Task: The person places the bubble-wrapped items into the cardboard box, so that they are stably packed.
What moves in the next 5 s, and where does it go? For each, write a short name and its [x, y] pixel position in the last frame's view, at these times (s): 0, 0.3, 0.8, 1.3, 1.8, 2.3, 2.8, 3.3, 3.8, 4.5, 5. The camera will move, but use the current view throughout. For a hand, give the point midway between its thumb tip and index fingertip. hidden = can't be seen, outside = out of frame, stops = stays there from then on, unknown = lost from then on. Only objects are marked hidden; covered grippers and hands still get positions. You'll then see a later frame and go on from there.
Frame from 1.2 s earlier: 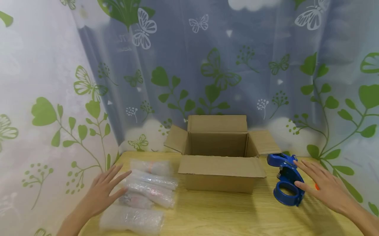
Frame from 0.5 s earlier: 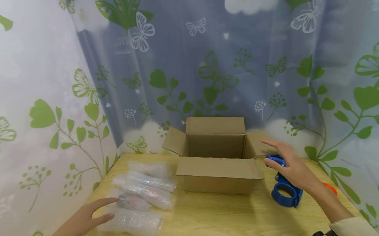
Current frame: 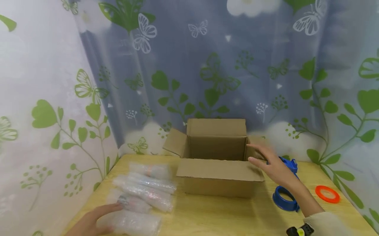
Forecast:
thick white bubble-wrapped cylinder: [130, 222] [130, 222] [130, 223] [131, 224] [133, 223] [139, 207] [144, 178] [166, 155] [191, 143] [218, 144] [220, 151]
left hand: [123, 211] [123, 214] [125, 213] [129, 215] [128, 215] [134, 202] [137, 177] [159, 155] [184, 143] [210, 142] [212, 148]
right hand: [245, 150] [243, 156] [243, 158] [243, 159] [244, 158] [244, 158] [244, 158] [243, 156] [243, 156] [245, 154] [245, 154]

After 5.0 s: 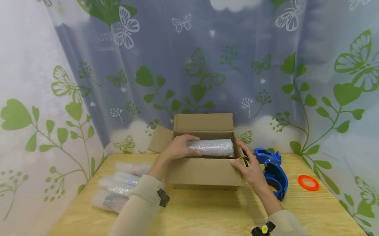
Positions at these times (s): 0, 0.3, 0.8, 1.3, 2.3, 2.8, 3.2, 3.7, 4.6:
thick white bubble-wrapped cylinder: [208, 147] [208, 151] [210, 156] hidden hidden hidden hidden hidden hidden
long bubble-wrapped pink item: [121, 188] [121, 188] [121, 188] [121, 188] [121, 188] [121, 188] [121, 188] [121, 188] [132, 191]
left hand: [200, 145] [199, 149] [200, 153] [200, 153] [192, 141] [166, 136] [145, 142] [125, 167] [135, 188]

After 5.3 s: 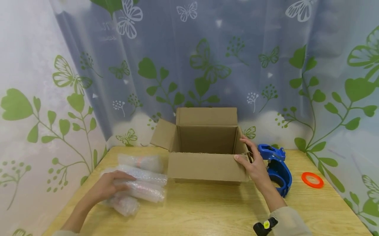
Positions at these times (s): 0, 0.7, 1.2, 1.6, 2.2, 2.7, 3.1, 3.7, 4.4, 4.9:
long bubble-wrapped pink item: [139, 189] [140, 181] [152, 163] [166, 142] [199, 130] [210, 136] [209, 141] [207, 144] [202, 152] [202, 152]
left hand: [137, 180] [133, 170] [140, 153] [155, 135] [188, 124] [202, 129] [203, 134] [202, 137] [203, 135] [206, 134]

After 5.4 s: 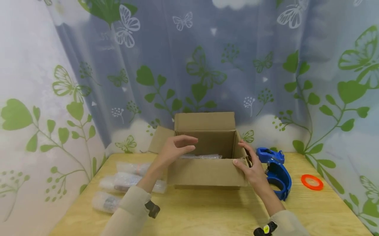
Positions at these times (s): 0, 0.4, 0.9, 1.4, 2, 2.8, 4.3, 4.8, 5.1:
short bubble-wrapped pink and dark item: [109, 203] [109, 203] [109, 203] [109, 203] [121, 205] [138, 192] [193, 143] [206, 144] [210, 147]
left hand: [196, 143] [177, 149] [145, 162] [123, 183] [123, 202] [134, 190] [188, 144] [200, 144] [204, 147]

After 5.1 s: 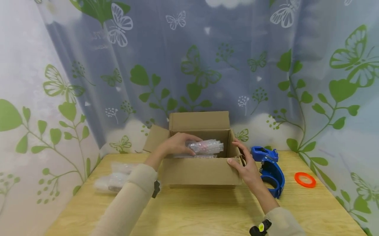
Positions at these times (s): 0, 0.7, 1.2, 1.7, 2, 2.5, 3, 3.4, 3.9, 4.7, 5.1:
short bubble-wrapped pink and dark item: [204, 147] [204, 156] stops
slim bubble-wrapped bluish-white item: [121, 178] [121, 178] [121, 178] [121, 178] [121, 178] [121, 178] [121, 178] [121, 178] [130, 183] [134, 186] [135, 188]
left hand: [199, 146] [196, 153] [201, 150] [196, 144] [184, 140] [151, 137] [128, 149] [126, 164] [136, 175] [137, 183] [137, 185]

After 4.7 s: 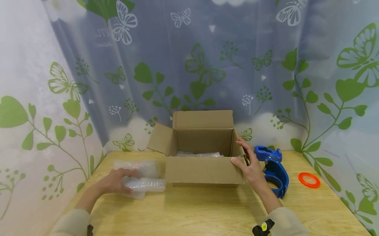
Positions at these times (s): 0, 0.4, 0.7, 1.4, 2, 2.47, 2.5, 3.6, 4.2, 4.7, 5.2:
slim bubble-wrapped bluish-white item: [141, 184] [143, 186] [143, 187] [142, 178] [149, 169] hidden hidden [206, 138] [208, 144] [211, 146] [212, 148]
left hand: [140, 181] [141, 183] [140, 182] [134, 174] [124, 162] [133, 149] [134, 148] [192, 137] [199, 141] [202, 145] [203, 145]

